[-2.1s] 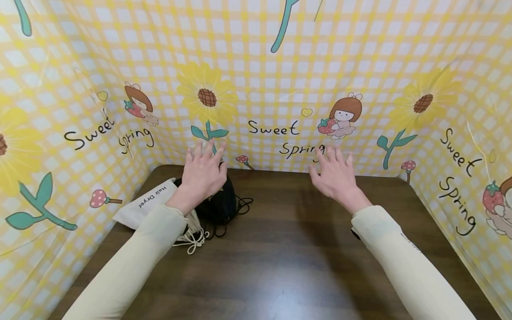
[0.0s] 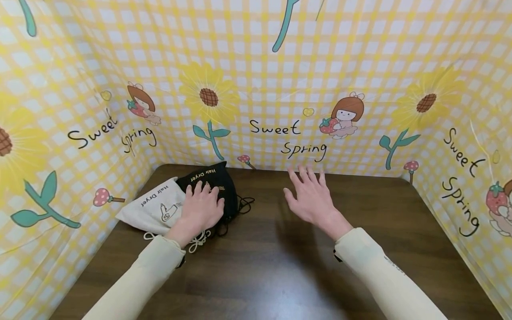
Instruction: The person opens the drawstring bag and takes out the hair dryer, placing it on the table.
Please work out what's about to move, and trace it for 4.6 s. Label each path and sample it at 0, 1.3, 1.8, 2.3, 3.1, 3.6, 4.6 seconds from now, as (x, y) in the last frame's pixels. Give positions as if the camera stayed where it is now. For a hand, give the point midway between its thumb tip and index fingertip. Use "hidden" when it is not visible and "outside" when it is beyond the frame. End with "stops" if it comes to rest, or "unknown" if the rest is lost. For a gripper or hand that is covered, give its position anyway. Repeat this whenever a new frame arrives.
black drawstring bag: (213, 185) (209, 189) (209, 187) (209, 186) (215, 188) (224, 192) (243, 196)
left hand: (213, 192) (221, 202) (224, 202) (227, 203) (236, 208) (245, 211) (264, 216)
right hand: (277, 178) (268, 193) (268, 198) (269, 204) (268, 206) (269, 210) (269, 211)

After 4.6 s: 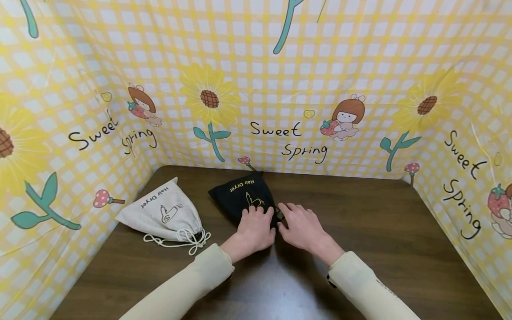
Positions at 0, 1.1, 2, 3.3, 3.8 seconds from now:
left hand: (265, 218) (262, 220) (241, 228) (246, 225) (251, 229)
right hand: (270, 212) (269, 216) (275, 221) (276, 222) (272, 226)

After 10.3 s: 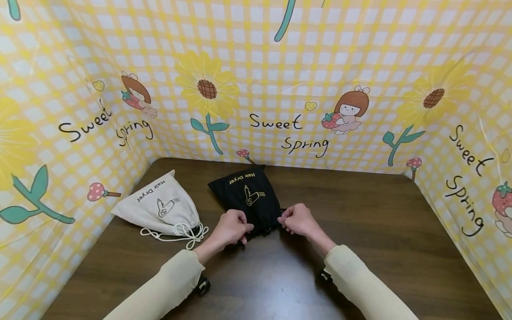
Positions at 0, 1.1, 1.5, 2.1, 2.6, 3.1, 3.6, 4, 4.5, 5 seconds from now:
left hand: (242, 227) (236, 227) (236, 227) (232, 227) (237, 228) (236, 227) (232, 226) (241, 230) (237, 224) (233, 220)
right hand: (271, 220) (271, 220) (274, 219) (278, 217) (277, 220) (279, 217) (283, 214) (275, 216) (278, 214) (282, 211)

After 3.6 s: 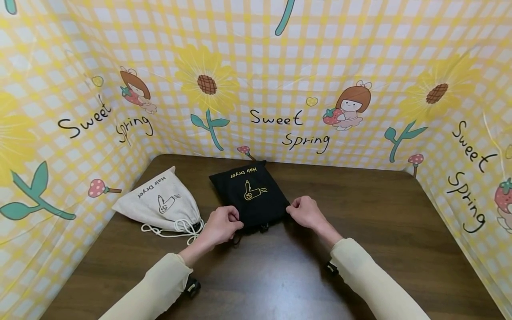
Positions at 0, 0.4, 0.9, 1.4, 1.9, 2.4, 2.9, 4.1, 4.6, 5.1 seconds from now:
black drawstring bag: (250, 193) (250, 193) (251, 192) (252, 192) (252, 192) (252, 193) (252, 198) (257, 198) (259, 202) (259, 204)
left hand: (232, 223) (241, 227) (238, 220) (233, 217) (225, 217) (225, 225) (240, 237) (278, 226) (224, 184) (218, 194)

